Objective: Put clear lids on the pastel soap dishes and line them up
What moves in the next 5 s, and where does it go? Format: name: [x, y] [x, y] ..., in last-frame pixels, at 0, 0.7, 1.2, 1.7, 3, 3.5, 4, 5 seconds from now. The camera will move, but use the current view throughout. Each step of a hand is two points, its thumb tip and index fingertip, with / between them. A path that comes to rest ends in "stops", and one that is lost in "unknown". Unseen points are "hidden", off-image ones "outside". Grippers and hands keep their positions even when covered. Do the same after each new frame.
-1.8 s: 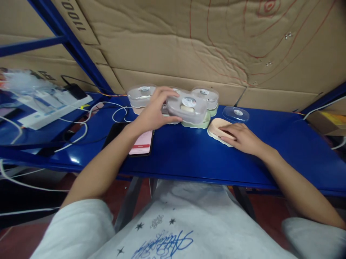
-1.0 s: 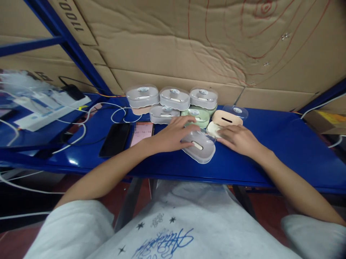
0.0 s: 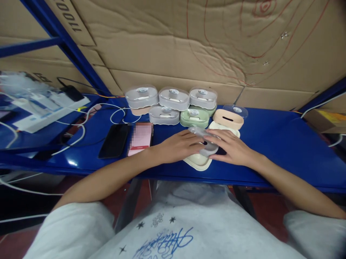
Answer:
lilac soap dish tray: [204, 142] [211, 138] [232, 116] [234, 109] [234, 109] [234, 109] hidden hidden
cream soap dish base: [198, 161] [206, 155] [206, 149] [208, 146] [234, 102] [234, 102] hidden hidden
green soap dish tray: [195, 119] [195, 119] [195, 119] [195, 119] [203, 139] [204, 135] [231, 102] [236, 105]
cream soap dish base: hidden hidden hidden hidden hidden hidden [206, 144] [245, 153]
clear lid with sticker: [194, 113] [194, 113] [194, 113] [194, 113] [203, 132] [195, 119] [195, 119] [197, 132]
left hand: [199, 149]/[203, 150] [193, 157]/[197, 157] [194, 155]/[196, 155] [195, 151]/[198, 150] [198, 142]/[203, 130] [198, 140]/[200, 128] [195, 145]/[197, 126] [190, 145]/[193, 135]
right hand: [210, 157]/[203, 138] [214, 153]/[207, 133] [244, 117]/[238, 109] [252, 111]/[254, 97] [210, 151]/[207, 132] [210, 148]/[204, 140] [233, 121]/[230, 111] [243, 154]/[242, 151]

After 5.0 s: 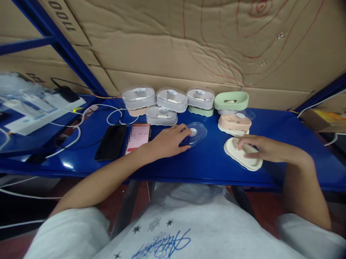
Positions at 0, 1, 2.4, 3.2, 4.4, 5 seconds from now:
cream soap dish base: [243, 153] [264, 127] stops
clear lid with sticker: [195, 133] [204, 145] [274, 119] stops
lilac soap dish tray: [172, 100] [172, 100] [192, 142] [204, 143] [219, 147] [219, 147]
clear lid with sticker: [172, 94] [172, 94] [192, 135] [199, 136] stops
lilac soap dish tray: [162, 117] [162, 117] [162, 117] [175, 118] [180, 121] [178, 120]
clear lid with sticker: [163, 111] [163, 111] [163, 111] [174, 113] [180, 115] hidden
left hand: [188, 146]/[191, 136] [189, 147]/[201, 144] [195, 140]/[198, 134] [172, 124]/[171, 111] [178, 121]/[181, 120] [177, 122]/[175, 123]
right hand: [241, 154]/[240, 151] [205, 159]/[198, 137] [202, 153]/[197, 132] [205, 148]/[203, 142] [203, 98]/[202, 90] [196, 114]/[190, 102]

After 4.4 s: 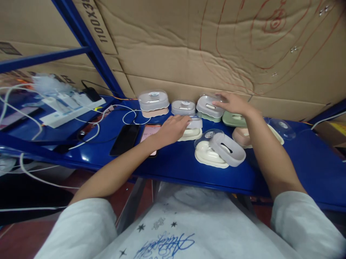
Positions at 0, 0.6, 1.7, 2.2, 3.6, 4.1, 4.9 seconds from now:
lilac soap dish tray: [192, 124] [189, 123] [169, 122] stops
lilac soap dish tray: [210, 106] [209, 108] [211, 127] stops
cream soap dish base: hidden hidden hidden hidden [198, 126] [199, 130] [200, 133]
left hand: [188, 124]/[190, 123] [187, 125]/[184, 126] [191, 143]/[192, 137] [192, 143]/[192, 138] [190, 127]/[201, 121] [191, 129]/[202, 123] [184, 126]/[199, 121]
right hand: [212, 104]/[213, 96] [205, 119]/[200, 107] [213, 115]/[211, 103] [213, 118]/[207, 110] [206, 116]/[202, 107] [219, 102]/[213, 100] [207, 115]/[204, 115]

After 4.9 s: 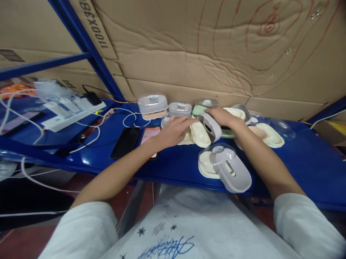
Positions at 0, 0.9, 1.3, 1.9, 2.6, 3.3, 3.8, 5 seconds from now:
cream soap dish base: [200, 134] [197, 133] [198, 132] [198, 133] [196, 133] [194, 134] [192, 140] hidden
lilac soap dish tray: [180, 109] [178, 109] [180, 109] [186, 110] [193, 110] [177, 105] [176, 106] [197, 92]
clear lid with sticker: [181, 105] [178, 105] [181, 105] [191, 104] [203, 102] [210, 103] hidden hidden
left hand: [184, 127]/[198, 122] [197, 142]/[200, 133] [196, 142]/[200, 133] [196, 139]/[198, 130] [193, 135]/[196, 125] [193, 135]/[194, 128] [191, 135]/[192, 131] [206, 161]/[220, 152]
right hand: [206, 116]/[203, 116] [186, 112]/[179, 102] [185, 109]/[182, 100] unknown

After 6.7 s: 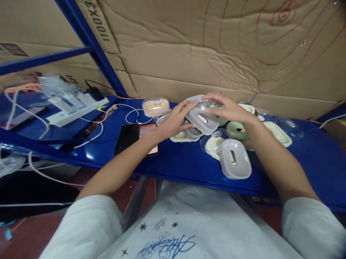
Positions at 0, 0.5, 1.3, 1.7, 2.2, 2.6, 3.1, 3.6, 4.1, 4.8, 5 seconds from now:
lilac soap dish tray: [235, 159] [235, 159] [235, 159] [235, 159] [235, 159] [235, 159] [235, 159] [235, 159] [235, 159] [235, 159] [245, 163]
lilac soap dish tray: [194, 133] [198, 130] [200, 128] [200, 128] [200, 128] [200, 128] [200, 128] [200, 128] [200, 128] [203, 129] [205, 126]
lilac soap dish tray: [203, 119] [216, 120] [218, 115] [219, 113] [228, 101] [229, 101] [223, 113] [223, 113] [222, 112] [228, 123] [228, 123]
peach soap dish tray: [156, 108] [156, 108] [160, 107] [161, 108] [164, 107] [164, 107] [163, 107] [165, 105] [170, 109] [165, 110] [165, 110]
left hand: [197, 129]/[198, 102] [197, 129]/[197, 127] [159, 112]/[158, 101] [157, 103]/[156, 99] [159, 107]/[162, 106] [162, 112]/[163, 109] [160, 113]/[163, 108] [159, 106]/[161, 102] [170, 111]/[170, 105] [198, 140]/[202, 126] [200, 135]/[200, 123]
right hand: [203, 112]/[199, 100] [205, 126]/[205, 123] [217, 123]/[216, 114] [224, 119]/[220, 112] [237, 105]/[231, 97] [236, 108]/[231, 100] [225, 122]/[223, 118] [223, 121]/[223, 118] [221, 120]/[218, 116] [207, 161]/[199, 156] [219, 146]/[215, 146]

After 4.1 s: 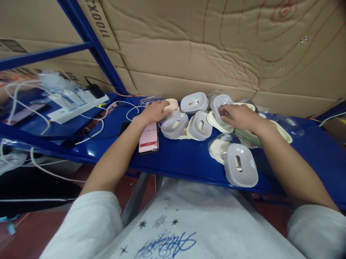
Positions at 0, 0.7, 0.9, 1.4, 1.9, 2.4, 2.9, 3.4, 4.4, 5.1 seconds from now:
lilac soap dish tray: [241, 165] [241, 165] [245, 158] [247, 145] stops
clear lid with sticker: [224, 141] [220, 139] [219, 138] [234, 138] stops
lilac soap dish tray: [175, 125] [175, 125] [175, 125] [175, 125] [175, 125] [175, 125] [175, 125] [175, 125] [183, 121] [204, 132]
lilac soap dish tray: [200, 126] [203, 125] [204, 122] [209, 112] [206, 121] [206, 120] [199, 143] [200, 147] [196, 148] [196, 149]
cream soap dish base: hidden hidden [200, 133] [200, 133] [204, 139] [197, 148] [196, 156] hidden hidden hidden
lilac soap dish tray: [222, 109] [227, 123] stops
left hand: [170, 108]/[170, 102] [197, 137]/[201, 122] [199, 131]/[200, 120] [195, 118]/[197, 111] [199, 156]/[199, 148] [201, 142]/[205, 135] [193, 152]/[194, 149] [193, 161]/[194, 155] [187, 132]/[183, 129] [199, 132]/[197, 132]
right hand: [221, 116]/[218, 113] [207, 157]/[199, 152] [219, 142]/[214, 142] [219, 169]/[222, 172] [210, 160]/[216, 162] [209, 160]/[207, 157] [210, 154]/[203, 141] [208, 160]/[203, 152] stops

